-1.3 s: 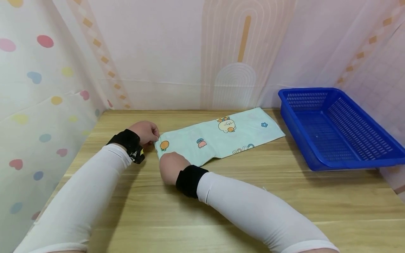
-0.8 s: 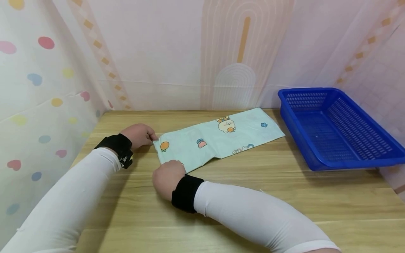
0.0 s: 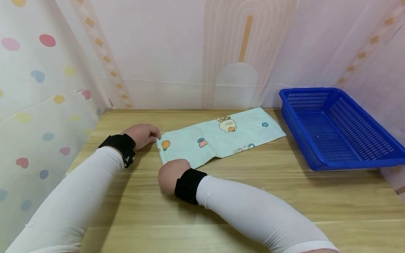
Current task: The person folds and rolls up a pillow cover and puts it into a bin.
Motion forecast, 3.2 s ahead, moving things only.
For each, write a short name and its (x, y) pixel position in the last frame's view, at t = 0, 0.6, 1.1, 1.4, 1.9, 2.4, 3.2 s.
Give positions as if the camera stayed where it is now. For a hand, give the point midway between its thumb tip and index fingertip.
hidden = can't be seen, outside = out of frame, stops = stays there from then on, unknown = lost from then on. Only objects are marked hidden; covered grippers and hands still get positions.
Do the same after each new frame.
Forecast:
left hand: (149, 140) (154, 139) (156, 138) (155, 141) (154, 141) (155, 139) (158, 138)
right hand: (163, 183) (170, 177) (166, 171) (165, 177) (166, 177) (161, 175) (166, 172)

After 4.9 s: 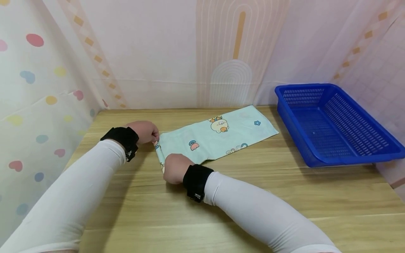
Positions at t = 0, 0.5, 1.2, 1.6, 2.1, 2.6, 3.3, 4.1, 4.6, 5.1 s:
right hand: (163, 175) (163, 175) (162, 176) (158, 176) (157, 178) (165, 173) (168, 172) (164, 178) (168, 176) (175, 173)

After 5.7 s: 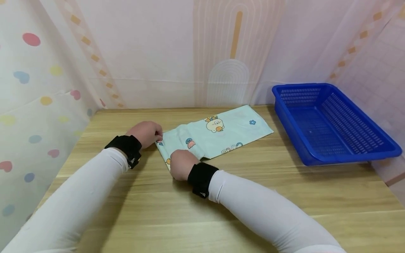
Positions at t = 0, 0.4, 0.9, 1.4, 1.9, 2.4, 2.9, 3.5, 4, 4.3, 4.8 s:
right hand: (168, 169) (164, 174) (165, 172) (171, 168) (169, 168) (169, 172) (174, 170) (179, 166) (181, 168) (181, 168) (175, 170)

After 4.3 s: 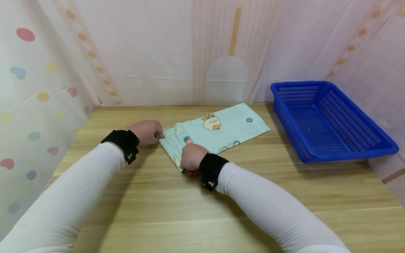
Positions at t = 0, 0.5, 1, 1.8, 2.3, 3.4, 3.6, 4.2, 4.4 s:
right hand: (177, 166) (170, 169) (174, 168) (168, 169) (168, 173) (175, 167) (175, 167) (174, 170) (171, 173)

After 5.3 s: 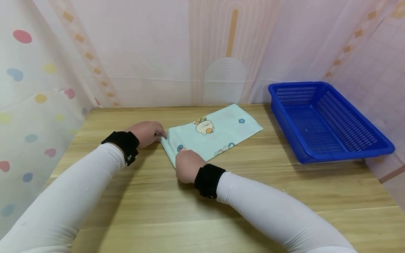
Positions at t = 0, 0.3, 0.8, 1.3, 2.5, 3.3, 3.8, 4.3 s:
left hand: (155, 140) (157, 137) (157, 136) (155, 137) (155, 140) (155, 140) (152, 146) (158, 156)
right hand: (173, 167) (175, 166) (174, 165) (174, 169) (173, 166) (172, 166) (173, 168) (188, 169)

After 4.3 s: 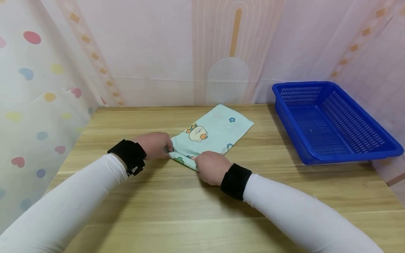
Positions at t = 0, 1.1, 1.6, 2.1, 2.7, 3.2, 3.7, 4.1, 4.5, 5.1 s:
light blue cartoon-print pillow cover: (211, 137) (224, 143) stops
left hand: (161, 155) (195, 175) (195, 173) (195, 174) (193, 176) (193, 174) (195, 169) (195, 167) (195, 168) (192, 170)
right hand: (191, 169) (236, 177) (237, 175) (235, 174) (237, 180) (236, 174) (236, 169) stops

